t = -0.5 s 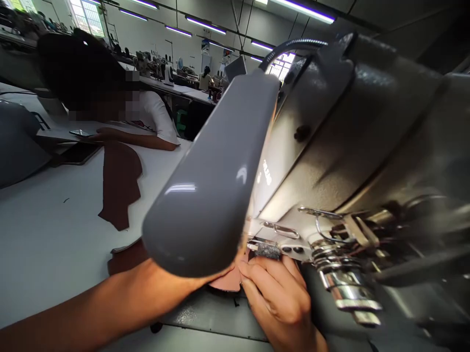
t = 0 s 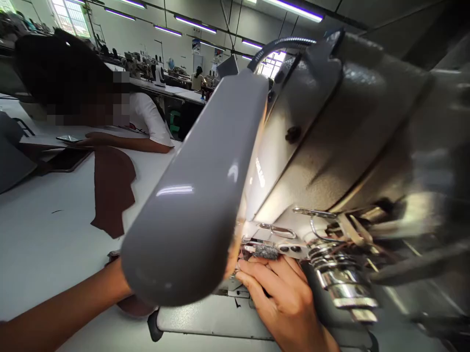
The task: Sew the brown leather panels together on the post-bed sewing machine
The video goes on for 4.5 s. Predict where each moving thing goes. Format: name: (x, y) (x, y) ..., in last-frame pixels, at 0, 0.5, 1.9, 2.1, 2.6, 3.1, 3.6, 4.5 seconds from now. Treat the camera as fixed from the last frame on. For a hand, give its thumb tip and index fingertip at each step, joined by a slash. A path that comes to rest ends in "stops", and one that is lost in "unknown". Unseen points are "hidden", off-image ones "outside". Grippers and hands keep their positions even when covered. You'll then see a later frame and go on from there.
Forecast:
brown leather panel with grey backing: (140, 305) (160, 268) (166, 255) (166, 255) (166, 255) (159, 255) (154, 252) (155, 251)
small black fabric tab: hidden hidden (256, 308) (259, 307) (267, 321) (243, 264) (239, 264) (238, 261)
left hand: (215, 240)/(234, 257) (210, 231)/(239, 257) (253, 299)/(256, 295) (253, 305)/(257, 315) (238, 314)/(261, 321) (232, 269)/(233, 269) (231, 267)/(234, 262) (230, 267)/(231, 258)
right hand: (248, 276)/(240, 267) (282, 277)/(277, 273) (275, 298)/(268, 298) (275, 299)/(267, 282) (281, 293)/(276, 293) (278, 300)/(272, 299) (279, 305)/(274, 307) (280, 306)/(280, 304)

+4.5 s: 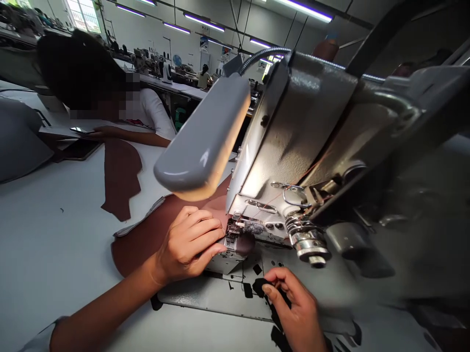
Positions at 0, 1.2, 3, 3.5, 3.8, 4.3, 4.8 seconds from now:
brown leather panel with grey backing: (158, 233) (165, 226) hidden (164, 239) (168, 268) (182, 274) (186, 277)
small black fabric tab: (259, 286) (225, 240) hidden hidden hidden hidden hidden
left hand: (223, 245)/(225, 236) (188, 239)/(225, 223) unknown
right hand: (267, 284)/(267, 283) (239, 255)/(227, 249) unknown

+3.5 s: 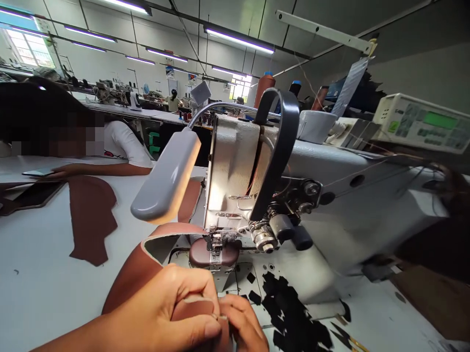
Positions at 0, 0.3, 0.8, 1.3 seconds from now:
brown leather panel with grey backing: (151, 274) (160, 303) (172, 306) (180, 302)
left hand: (216, 329)/(201, 331) (206, 296)/(184, 291) (208, 261)/(200, 269) (205, 250)/(192, 265)

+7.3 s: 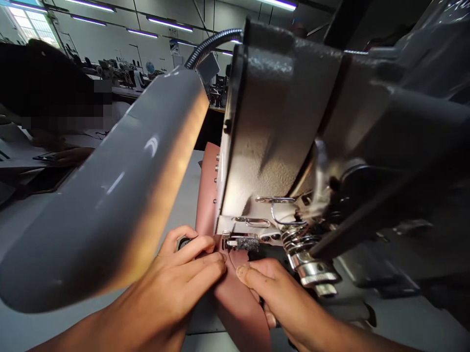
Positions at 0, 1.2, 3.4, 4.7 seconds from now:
brown leather panel with grey backing: (228, 269) (220, 265) (203, 292) (207, 260)
left hand: (193, 289)/(230, 284) (202, 301)/(226, 284) (203, 279)/(217, 260) (203, 287)/(196, 231)
right hand: (228, 264)/(248, 293) (233, 260)/(232, 284) (222, 259)/(228, 289) (269, 303)/(268, 341)

